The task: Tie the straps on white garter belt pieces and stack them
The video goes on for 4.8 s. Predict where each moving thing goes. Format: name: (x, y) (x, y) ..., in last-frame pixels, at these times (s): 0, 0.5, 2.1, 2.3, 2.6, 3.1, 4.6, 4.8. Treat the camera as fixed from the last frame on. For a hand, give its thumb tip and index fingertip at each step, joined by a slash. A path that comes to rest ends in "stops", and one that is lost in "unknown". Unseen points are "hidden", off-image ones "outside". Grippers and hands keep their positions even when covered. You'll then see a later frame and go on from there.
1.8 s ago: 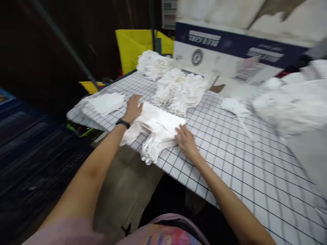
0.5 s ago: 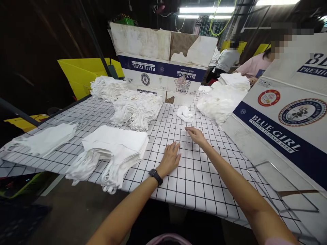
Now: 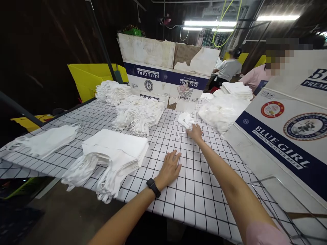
white garter belt piece with straps: (186, 120) (201, 119) (203, 142) (206, 142) (218, 160) (194, 173) (223, 179) (214, 179)
left hand: (180, 164)/(182, 154) (179, 164)/(182, 154) (197, 108)/(203, 107) (210, 125)/(208, 131) (205, 154)/(200, 153) (178, 167)/(180, 164) (214, 180)/(214, 183) (215, 179)/(217, 174)
right hand: (187, 129)/(190, 125) (213, 117)/(213, 118) (203, 137)/(207, 143) (210, 139)/(209, 144) (224, 144)/(225, 152) (204, 177)/(204, 171) (241, 167)/(236, 168) (226, 209)/(217, 200)

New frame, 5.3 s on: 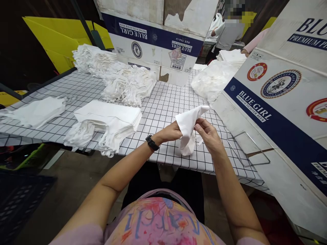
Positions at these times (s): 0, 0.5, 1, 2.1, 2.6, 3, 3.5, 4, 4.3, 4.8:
white garter belt piece with straps: (189, 127) (192, 127) (194, 127) (181, 125) (173, 133) (176, 130) (175, 131) (173, 135) (174, 138) (177, 145)
left hand: (192, 135)/(198, 125) (189, 132)/(196, 120) (189, 115)/(192, 113) (167, 112)/(157, 110) (184, 102)/(176, 109) (181, 101)/(178, 108) (166, 110)/(164, 111) (163, 119)/(162, 119) (168, 126)/(167, 130) (190, 129)/(191, 128)
right hand: (195, 124)/(194, 118) (200, 120)/(197, 123) (213, 118)/(211, 126) (227, 120)/(229, 129) (203, 121)/(203, 122) (196, 125)/(181, 135) (187, 126)/(179, 121) (189, 126)/(182, 123) (183, 129)/(186, 118) (183, 131)/(182, 123)

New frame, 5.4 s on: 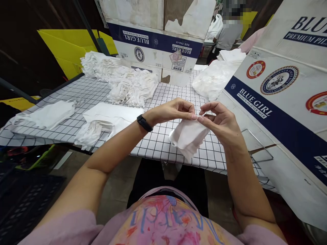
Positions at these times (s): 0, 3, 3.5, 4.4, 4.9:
white garter belt piece with straps: (189, 136) (193, 153) (176, 132) stops
left hand: (202, 120)/(191, 121) (130, 121)/(126, 109) (153, 123)/(155, 118) (199, 157)/(201, 146) (200, 157)/(203, 146)

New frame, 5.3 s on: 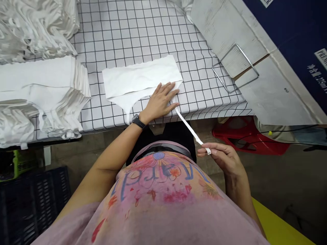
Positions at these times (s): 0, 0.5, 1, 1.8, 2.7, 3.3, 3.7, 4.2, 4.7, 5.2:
left hand: (180, 105)/(181, 91) (179, 103)/(180, 90) (157, 87)/(158, 84) (158, 80)/(159, 83) (157, 78)/(156, 87) (156, 78)/(156, 87) (158, 78)/(156, 87) (157, 80)/(157, 90) (157, 80)/(157, 89) (144, 87)/(149, 82)
right hand: (209, 149)/(202, 145) (187, 124)/(183, 124) (171, 100)/(172, 101) (161, 83)/(162, 88) (160, 79)/(161, 83) (161, 80)/(161, 84) (159, 79)/(161, 85) (157, 82)/(161, 88) (155, 82)/(161, 89) (173, 106)/(175, 107)

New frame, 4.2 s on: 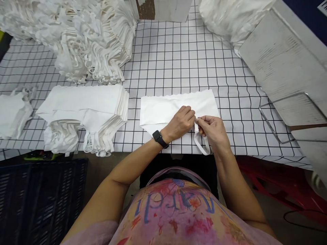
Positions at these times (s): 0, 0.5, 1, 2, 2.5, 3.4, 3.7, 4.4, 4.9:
white garter belt piece with straps: (180, 110) (180, 110) (181, 115) (176, 124) (176, 123) (176, 121) (177, 119) (178, 116) (178, 115)
left hand: (193, 115)/(191, 124) (193, 115)/(190, 122) (179, 121)/(186, 118) (163, 143)/(163, 134) (164, 143)/(163, 134) (163, 142)/(164, 132) (163, 142)/(164, 133) (162, 120)/(163, 121) (165, 119)/(164, 121)
right hand: (194, 119)/(197, 125) (193, 120)/(197, 126) (209, 150)/(209, 149) (165, 190)/(168, 190) (188, 203)/(187, 197) (218, 178)/(211, 176) (203, 162)/(201, 157) (170, 133)/(172, 133) (163, 125)/(167, 127)

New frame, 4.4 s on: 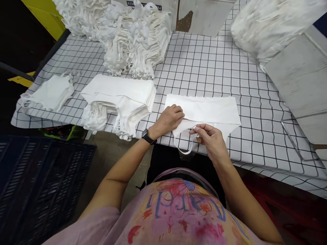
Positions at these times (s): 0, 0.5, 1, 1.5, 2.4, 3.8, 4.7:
left hand: (183, 117)/(184, 118) (187, 116)/(185, 118) (186, 115)/(184, 120) (186, 114)/(183, 121) (185, 114)/(182, 122) (174, 114)/(173, 104) (177, 110)/(175, 98)
right hand: (194, 127)/(194, 129) (187, 119)/(188, 123) (186, 118)/(188, 124) (186, 119)/(188, 123) (188, 116)/(189, 120) (228, 117)/(237, 108) (233, 99)/(239, 90)

